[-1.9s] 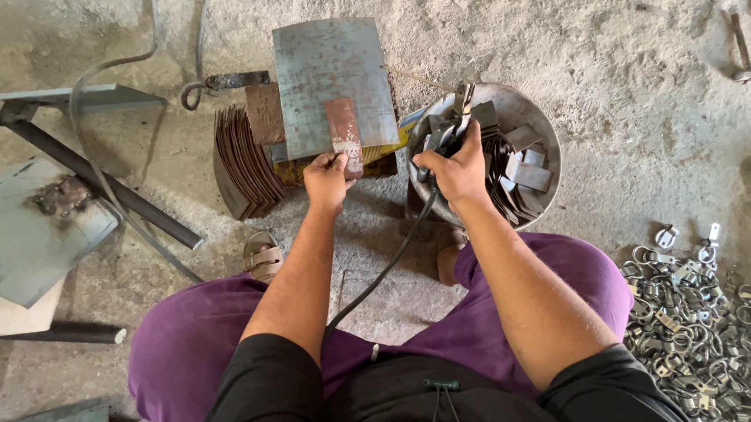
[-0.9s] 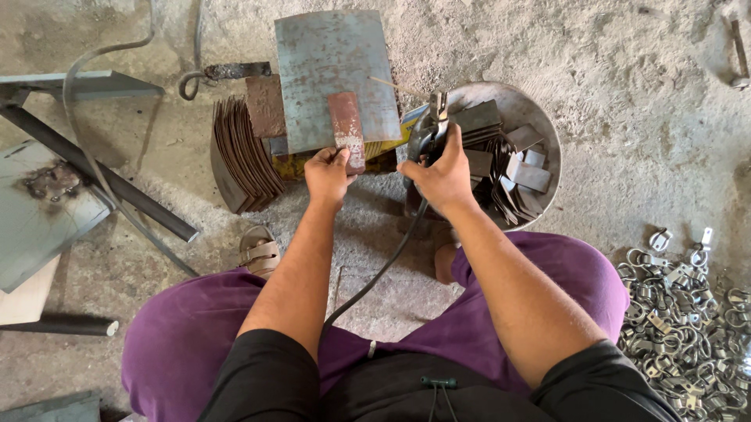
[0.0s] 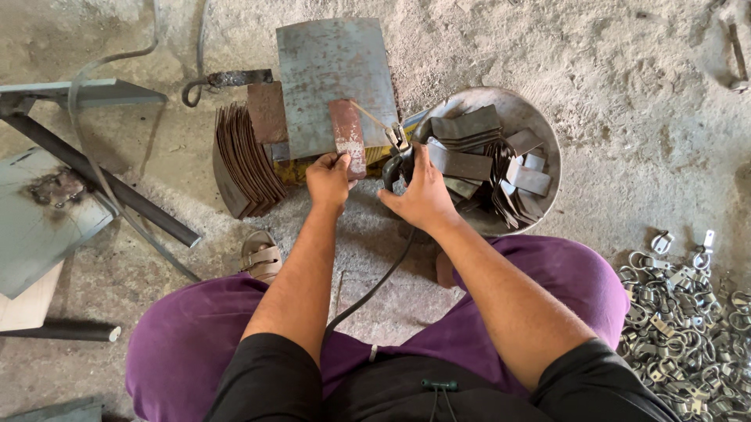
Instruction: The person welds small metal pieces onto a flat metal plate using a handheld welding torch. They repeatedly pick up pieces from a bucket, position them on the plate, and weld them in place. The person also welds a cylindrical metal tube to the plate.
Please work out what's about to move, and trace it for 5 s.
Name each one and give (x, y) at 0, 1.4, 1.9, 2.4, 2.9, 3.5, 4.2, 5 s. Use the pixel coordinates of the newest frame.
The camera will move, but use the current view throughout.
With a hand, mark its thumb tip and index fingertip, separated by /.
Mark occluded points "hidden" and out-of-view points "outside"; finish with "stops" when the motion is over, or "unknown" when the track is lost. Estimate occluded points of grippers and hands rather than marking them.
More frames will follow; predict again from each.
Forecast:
black welding electrode holder: (401, 161) (426, 150) (423, 149) (420, 149) (419, 150) (419, 149) (422, 147) (323, 215)
left hand: (347, 155)/(349, 156) (348, 155)/(348, 158) (343, 161)/(348, 152) (347, 151)/(346, 163) (347, 151)/(342, 155) (348, 150)/(341, 152) (348, 152)/(342, 157) (362, 167)/(366, 169)
right hand: (381, 193)/(418, 142) (396, 177)/(423, 146) (396, 175)/(424, 145) (393, 174)/(422, 144) (391, 176)/(422, 144) (392, 177)/(427, 140) (392, 169)/(422, 143) (334, 237)/(324, 193)

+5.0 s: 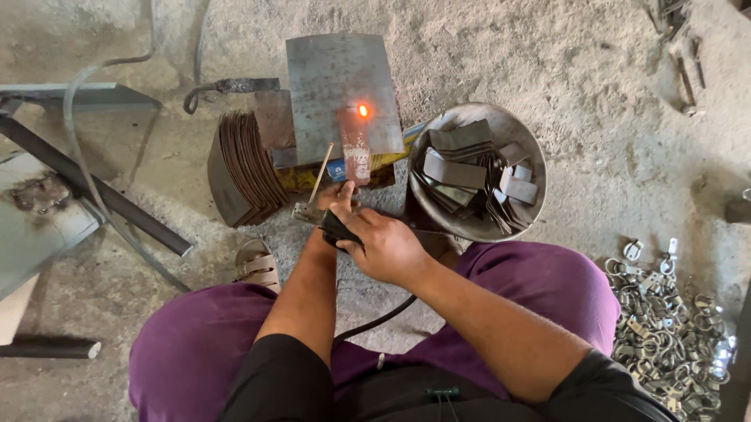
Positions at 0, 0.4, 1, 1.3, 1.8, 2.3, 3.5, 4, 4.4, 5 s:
black welding electrode holder: (332, 224) (329, 228) (327, 219) (327, 218) (326, 216) (329, 217) (327, 212) (398, 157) (429, 171) (417, 175)
left hand: (352, 184)/(355, 186) (358, 183)/(361, 186) (360, 181)/(362, 185) (360, 178)/(362, 181) (362, 176)/(363, 179) (363, 174)/(363, 179) (360, 173)/(358, 178) (361, 193)/(343, 199) (346, 188)/(324, 193) (349, 185)/(322, 190)
right hand: (342, 245)/(334, 203) (335, 247)/(331, 205) (332, 240)/(329, 199) (333, 240)/(335, 200) (331, 237)/(333, 197) (336, 242)/(337, 200) (332, 238)/(336, 195) (399, 161)/(406, 136) (409, 178)/(425, 165) (398, 185)/(411, 179)

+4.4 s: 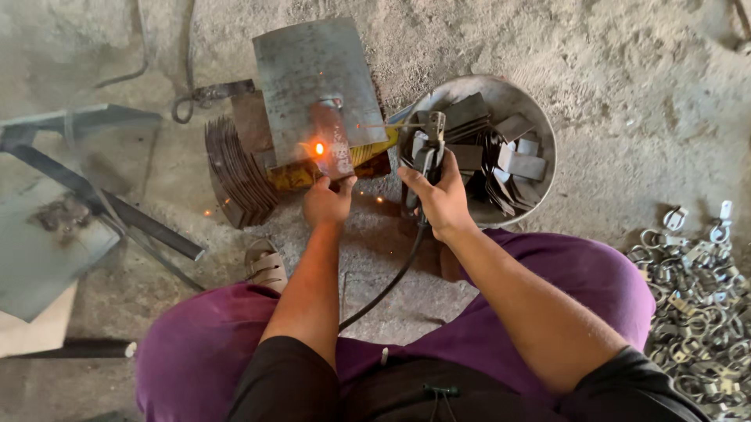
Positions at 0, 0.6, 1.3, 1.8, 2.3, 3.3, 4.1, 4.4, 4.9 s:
black welding electrode holder: (427, 156) (417, 160) (416, 163) (413, 166) (410, 157) (413, 158) (410, 156) (408, 146) (311, 178)
left hand: (354, 178)/(335, 185) (357, 175)/(332, 183) (356, 175)/(334, 177) (352, 177)/(329, 176) (353, 173)/(326, 181) (360, 174)/(326, 183) (353, 177)/(325, 185) (355, 195)/(332, 199) (238, 134)/(220, 143)
right hand: (403, 167)/(424, 149) (394, 175)/(413, 165) (396, 176)/(413, 165) (392, 180)/(405, 171) (389, 176)/(405, 161) (390, 173)/(406, 155) (387, 175)/(402, 161) (388, 151)/(405, 133) (324, 195)/(315, 157)

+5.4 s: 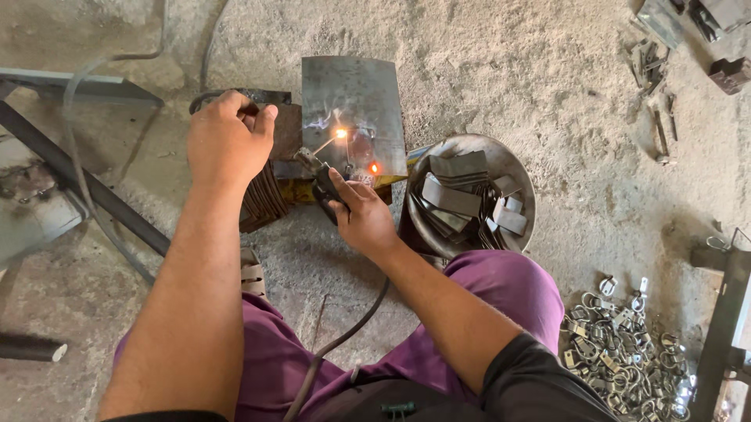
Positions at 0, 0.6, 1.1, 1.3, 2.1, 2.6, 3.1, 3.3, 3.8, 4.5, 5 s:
black welding electrode holder: (325, 183) (333, 177) (338, 171) (339, 174) (343, 178) (343, 183) (339, 191) stops
left hand: (273, 108)/(252, 115) (271, 103)/(251, 114) (270, 103)/(252, 111) (272, 104)/(252, 112) (271, 104)/(251, 114) (263, 101)/(239, 100) (256, 88)/(232, 75) (261, 92)/(238, 78) (256, 94)/(232, 82) stops
right hand: (333, 205)/(332, 168) (342, 194)/(341, 161) (342, 192)/(341, 158) (344, 193)/(344, 157) (344, 193)/(346, 157) (344, 190)/(343, 156) (349, 212)/(347, 178) stops

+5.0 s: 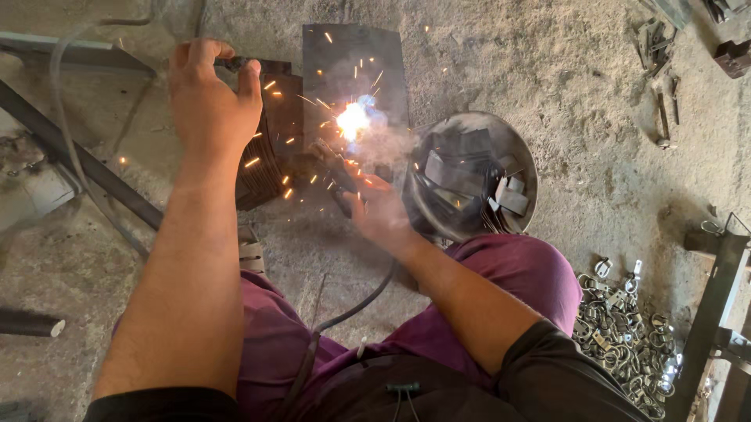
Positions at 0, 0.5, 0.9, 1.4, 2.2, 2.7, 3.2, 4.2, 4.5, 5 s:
black welding electrode holder: (339, 172) (339, 175) (421, 132) (400, 158) (396, 158) (395, 163) (396, 162) (393, 159) (428, 148) (410, 81)
left hand: (249, 69)/(225, 55) (251, 73)/(228, 59) (250, 73)/(228, 60) (267, 70)/(246, 56) (270, 77)/(250, 63) (273, 77)/(252, 64) (271, 78)/(250, 63) (272, 78)/(250, 64) (269, 77)/(248, 69) (269, 87)/(248, 74)
right hand: (347, 197)/(345, 159) (348, 197)/(347, 159) (415, 144)/(429, 120) (373, 178)/(415, 150) (371, 181)/(404, 149) (369, 184)/(402, 151) (371, 184)/(399, 148) (363, 186)/(401, 148) (446, 133)/(421, 143) (393, 128)/(428, 74)

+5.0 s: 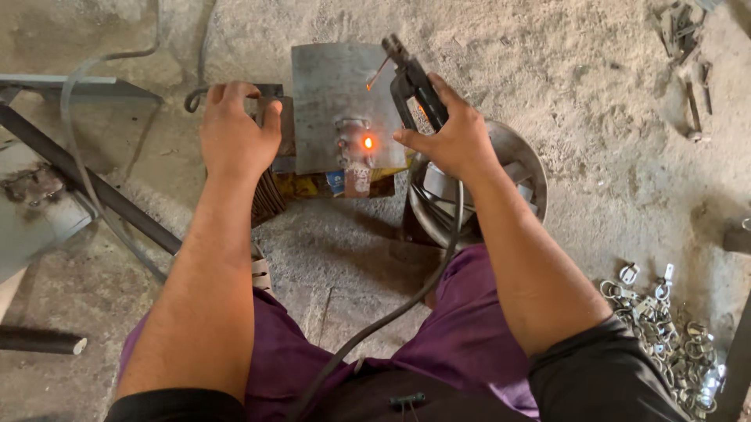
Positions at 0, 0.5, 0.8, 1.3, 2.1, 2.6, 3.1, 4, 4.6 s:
black welding electrode holder: (417, 89) (390, 112) stops
right hand: (400, 139)/(436, 79) (384, 160)/(406, 100) (384, 160)/(407, 100) (388, 159)/(410, 99) (387, 154)/(409, 94) (390, 155)/(409, 95) (389, 151)/(412, 94) (386, 155)/(408, 97) (387, 157)/(410, 101)

